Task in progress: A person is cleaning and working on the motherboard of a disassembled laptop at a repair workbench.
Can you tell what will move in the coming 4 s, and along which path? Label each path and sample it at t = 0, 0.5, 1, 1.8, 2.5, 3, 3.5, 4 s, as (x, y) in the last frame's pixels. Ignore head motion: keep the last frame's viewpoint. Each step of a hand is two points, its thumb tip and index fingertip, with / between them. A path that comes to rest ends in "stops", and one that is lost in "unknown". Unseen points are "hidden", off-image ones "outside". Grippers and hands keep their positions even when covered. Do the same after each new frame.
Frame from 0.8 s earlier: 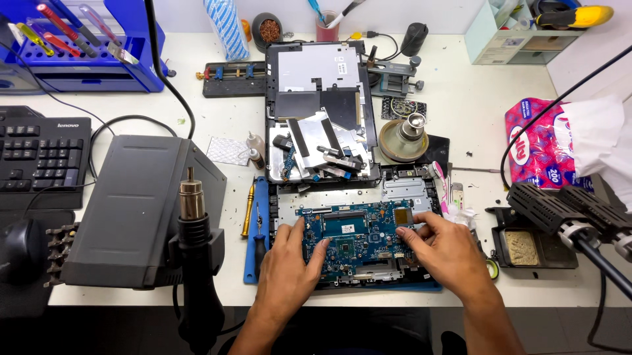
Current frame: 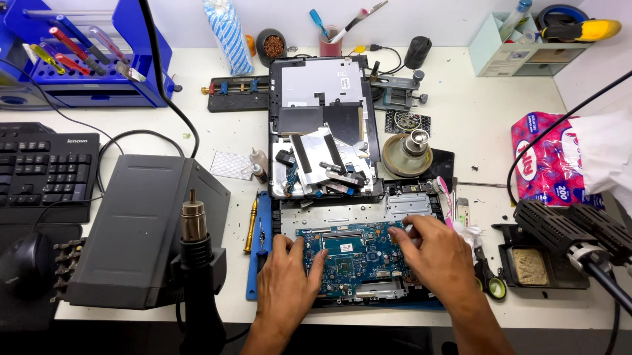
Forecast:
metal heatsink plate with square pad: hidden (348, 164) (353, 165) (353, 168) (358, 172) (388, 180) (423, 163) (368, 250)
silver shield with two black strips: (318, 155) (318, 155) (318, 155) (319, 164) (306, 147) (321, 159) stops
left hand: (325, 252)/(305, 243) (324, 242)/(308, 234) (322, 208)/(293, 184) (301, 185)/(306, 194) (290, 176)/(301, 182) (310, 179)/(315, 194) (317, 182)/(311, 184) (328, 249)/(343, 241)
right hand: (392, 231)/(401, 227) (361, 175)/(367, 167) (366, 179)/(370, 166) (371, 181)/(369, 175) (390, 187)/(387, 183) (430, 196)/(427, 188) (466, 191)/(468, 185) (409, 241)/(405, 237)

